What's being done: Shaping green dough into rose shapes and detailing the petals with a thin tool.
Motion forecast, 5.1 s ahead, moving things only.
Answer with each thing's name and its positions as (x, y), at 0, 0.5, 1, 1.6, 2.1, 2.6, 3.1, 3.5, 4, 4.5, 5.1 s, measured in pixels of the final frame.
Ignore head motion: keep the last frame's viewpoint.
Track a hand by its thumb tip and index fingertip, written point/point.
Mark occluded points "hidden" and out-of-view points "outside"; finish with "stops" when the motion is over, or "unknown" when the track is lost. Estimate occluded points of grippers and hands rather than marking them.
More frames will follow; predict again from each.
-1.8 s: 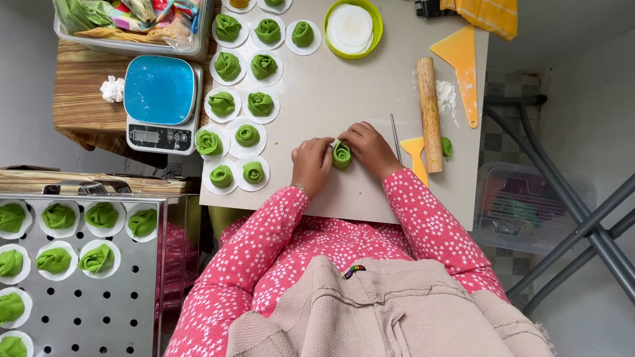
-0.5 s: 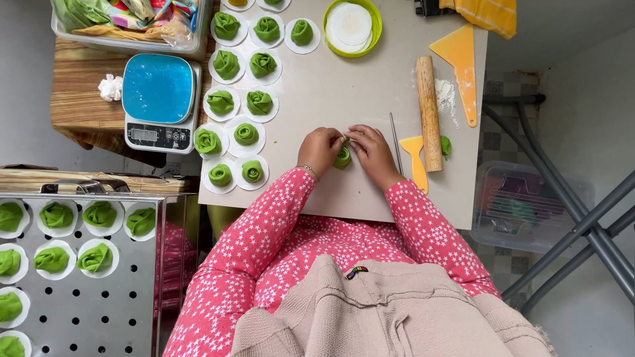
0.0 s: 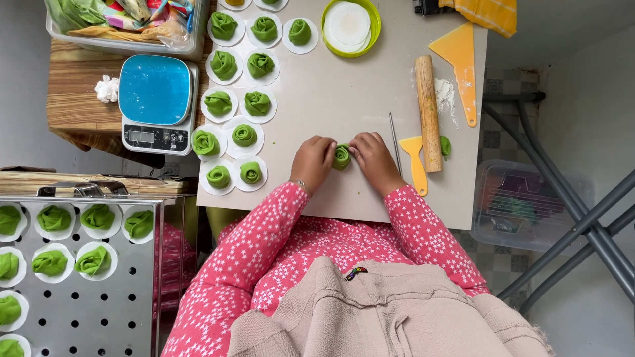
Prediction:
left hand: (334, 145)/(335, 144) (336, 166)/(330, 152) (341, 170)/(332, 148) (339, 169)/(331, 151) (333, 166)/(329, 155) (338, 170)/(331, 153) (340, 169)/(336, 145) (339, 169)/(339, 147) stops
right hand: (350, 149)/(349, 147) (352, 154)/(353, 154) (367, 163)/(347, 147) (363, 166)/(346, 149) (367, 169)/(356, 148) (364, 169)/(351, 146) (360, 168)/(349, 146) (362, 168)/(348, 146) (366, 167)/(353, 147) (364, 169)/(354, 147) (369, 170)/(359, 148)

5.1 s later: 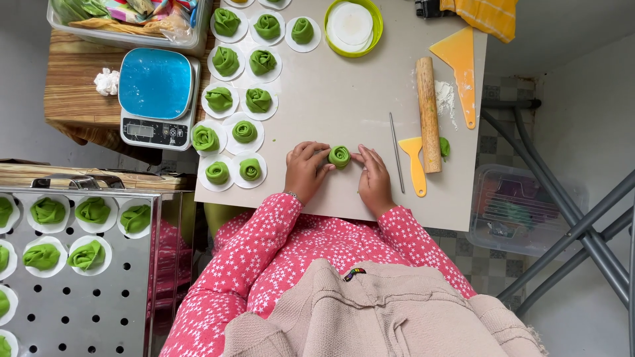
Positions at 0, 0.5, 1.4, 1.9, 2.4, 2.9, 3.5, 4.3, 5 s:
left hand: (334, 165)/(331, 152) (335, 166)/(331, 146) (345, 164)/(338, 144) (344, 164)/(340, 147) (341, 161)/(340, 149) (339, 160)/(339, 154) (339, 166)/(341, 143) (337, 172)/(341, 139) (342, 170)/(330, 131)
right hand: (369, 168)/(359, 147) (362, 169)/(353, 153) (343, 169)/(347, 143) (343, 169)/(343, 148) (343, 169)/(339, 151) (342, 170)/(339, 155) (339, 172)/(341, 153) (390, 158)/(397, 151) (387, 158)/(386, 153)

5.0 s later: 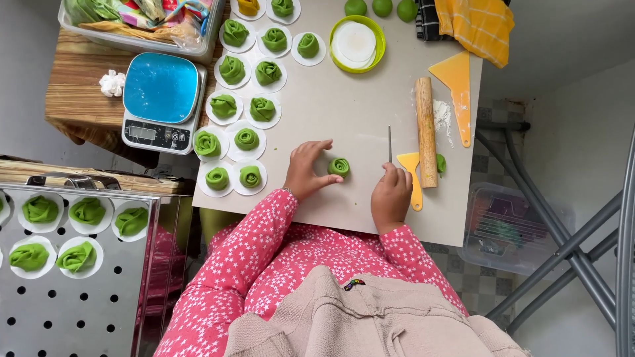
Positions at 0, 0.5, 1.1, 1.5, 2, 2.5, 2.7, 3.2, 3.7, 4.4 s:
thin metal stick: (390, 165) (389, 184) (365, 194) (359, 197) (362, 198) (362, 198) (361, 197) (360, 197) (361, 195) (373, 189)
left hand: (342, 181)/(332, 142) (343, 183)/(331, 155) (345, 181)/(338, 156) stops
right hand: (386, 172)/(386, 166) (381, 181)/(380, 176) (360, 184)/(357, 181) (352, 189)/(347, 182) (354, 189)/(350, 186) (354, 190)/(350, 186) (353, 188)/(349, 184) (352, 188)/(348, 185) (351, 188)/(349, 186) (360, 185)/(363, 182)

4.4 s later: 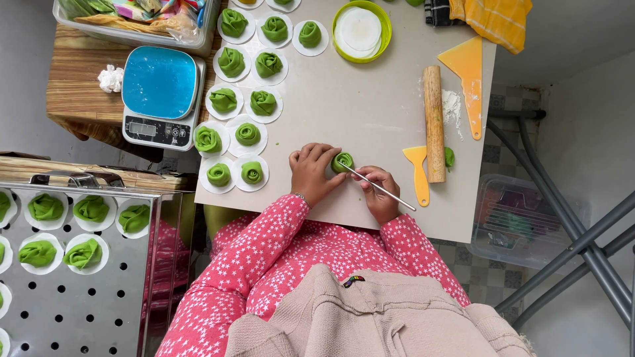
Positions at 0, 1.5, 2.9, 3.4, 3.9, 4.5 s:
thin metal stick: (377, 186) (389, 171) stops
right hand: (364, 182)/(367, 178) (370, 167)/(369, 167) (369, 162)/(369, 163) stops

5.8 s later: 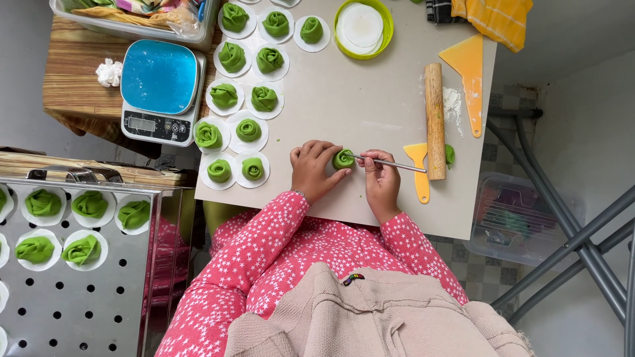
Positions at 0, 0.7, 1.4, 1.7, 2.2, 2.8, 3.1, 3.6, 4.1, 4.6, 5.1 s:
thin metal stick: (388, 163) (389, 164) (381, 171) (384, 172) (375, 174) (379, 173) (380, 173) (379, 173) (381, 174) stops
right hand: (371, 158)/(370, 157) (371, 159)/(370, 157) (363, 163)/(361, 163) (364, 163)/(359, 161) (359, 165)/(352, 164) (363, 162)/(356, 164) stops

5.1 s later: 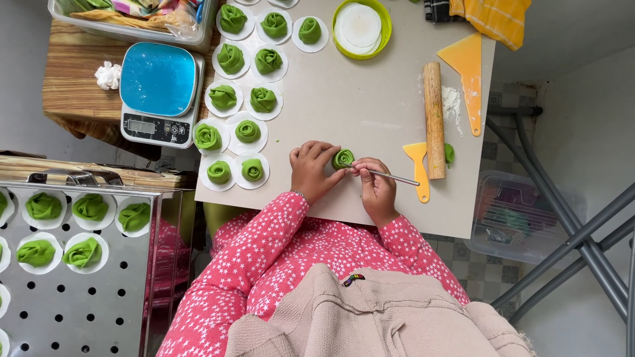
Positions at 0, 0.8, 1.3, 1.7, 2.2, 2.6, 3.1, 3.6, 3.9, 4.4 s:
right hand: (364, 167)/(357, 168) (374, 163)/(367, 166) (375, 164)/(368, 166) (377, 163)/(370, 164) (378, 161)/(371, 162) (376, 160)/(368, 161) (373, 159)/(366, 160) (371, 160)/(363, 160) stops

